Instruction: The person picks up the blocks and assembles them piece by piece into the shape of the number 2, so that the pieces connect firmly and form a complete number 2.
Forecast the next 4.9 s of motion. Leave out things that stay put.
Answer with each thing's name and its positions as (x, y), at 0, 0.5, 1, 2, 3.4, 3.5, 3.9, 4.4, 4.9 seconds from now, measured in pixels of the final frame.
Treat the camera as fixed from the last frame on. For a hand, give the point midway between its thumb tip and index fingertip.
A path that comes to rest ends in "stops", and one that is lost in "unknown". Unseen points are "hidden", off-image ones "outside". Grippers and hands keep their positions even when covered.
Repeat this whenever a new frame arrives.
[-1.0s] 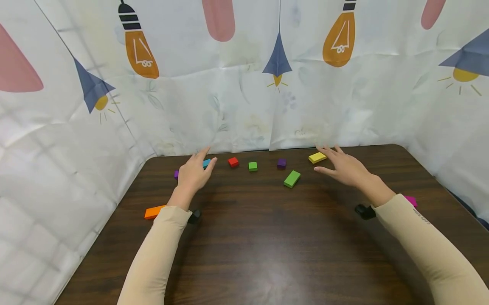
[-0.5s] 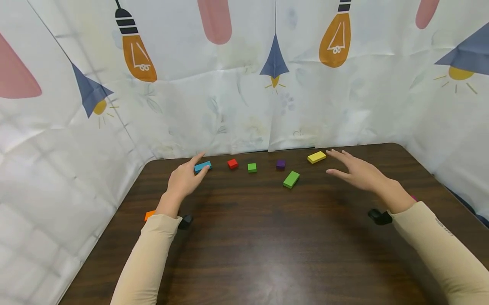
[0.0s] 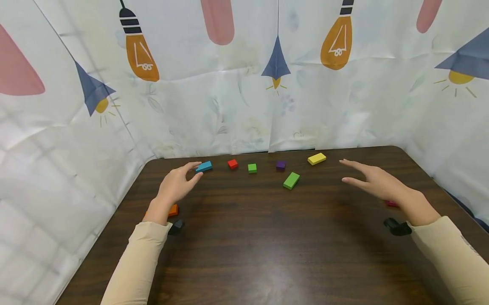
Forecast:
long orange block: (166, 213) (166, 213) (166, 213) (163, 212) (166, 211) (168, 211) (172, 210) (178, 210) (185, 212)
magenta rectangular block: (400, 203) (400, 203) (400, 203) (399, 200) (390, 200) (387, 199) (379, 199) (373, 200) (366, 205)
left hand: (191, 169) (178, 181) (169, 192) (163, 213) (164, 214) (166, 213) (170, 213) (178, 213) (185, 215)
right hand: (337, 171) (354, 176) (370, 183) (393, 202) (384, 201) (382, 200) (371, 200) (364, 203) (357, 208)

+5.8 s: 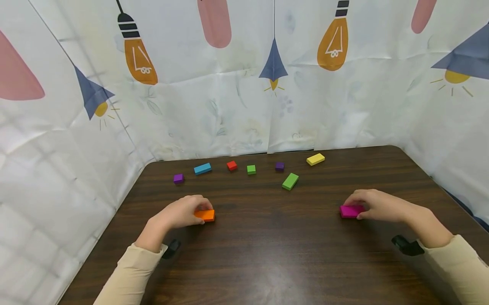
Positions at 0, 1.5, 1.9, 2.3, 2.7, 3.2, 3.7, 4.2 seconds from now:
long orange block: (199, 217) (219, 226) (226, 228) (232, 229) (235, 228) (243, 230) (249, 230) (256, 228)
magenta rectangular block: (354, 212) (335, 220) (331, 222) (326, 223) (323, 225) (317, 227) (310, 228) (307, 229)
left hand: (199, 221) (219, 230) (225, 231) (232, 232) (237, 232) (243, 233) (251, 232) (257, 232)
right hand: (345, 216) (328, 226) (322, 227) (318, 228) (315, 230) (309, 232) (303, 233) (300, 233)

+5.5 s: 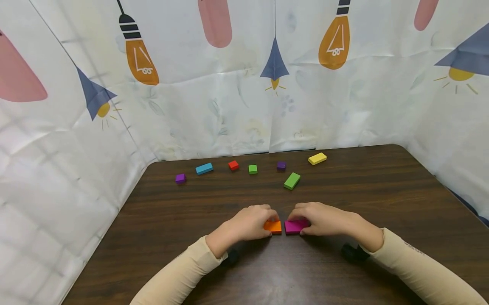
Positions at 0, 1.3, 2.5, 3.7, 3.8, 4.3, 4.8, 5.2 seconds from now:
left hand: (267, 230) (263, 231) (254, 218) (270, 180) (271, 180) (280, 181) (284, 179) (284, 180)

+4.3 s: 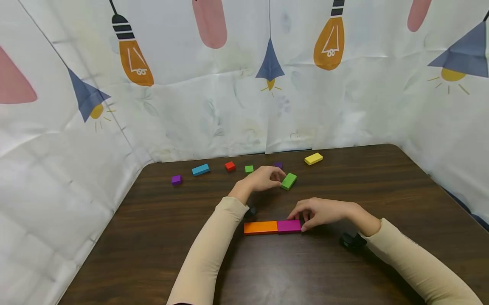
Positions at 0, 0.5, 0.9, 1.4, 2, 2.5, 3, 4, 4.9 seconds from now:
long green block: (289, 180) (288, 181) (289, 181) (289, 181) (288, 181) (281, 182) (275, 183) (265, 191) (257, 200)
left hand: (277, 181) (280, 180) (280, 180) (282, 181) (281, 182) (274, 182) (267, 184) (257, 192) (248, 202)

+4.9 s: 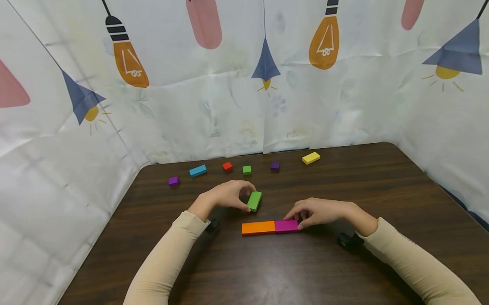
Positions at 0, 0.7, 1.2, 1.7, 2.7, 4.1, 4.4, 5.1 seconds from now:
long green block: (254, 201) (253, 207) (253, 208) stops
left hand: (245, 202) (243, 209) (243, 211) (242, 209) (243, 211) (243, 211) (240, 211) (235, 215)
right hand: (285, 227) (285, 228) (286, 227) (285, 227) (285, 227) (286, 226) (286, 226) (287, 206)

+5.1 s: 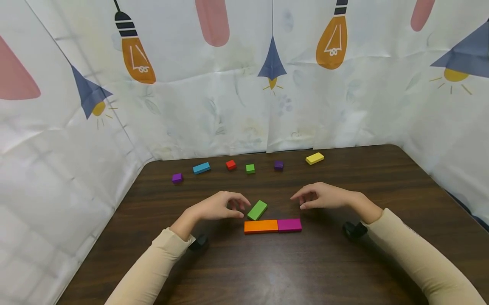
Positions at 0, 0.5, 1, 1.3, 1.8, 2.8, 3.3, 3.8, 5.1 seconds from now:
yellow rectangular block: (315, 158) (315, 158) (315, 158) (315, 158) (315, 158) (314, 157) (314, 157) (314, 157) (304, 159)
left hand: (239, 213) (241, 220) (242, 224) stops
right hand: (291, 206) (293, 184) (299, 170) (302, 165) (311, 156) (311, 157) (309, 157) (309, 157) (300, 160)

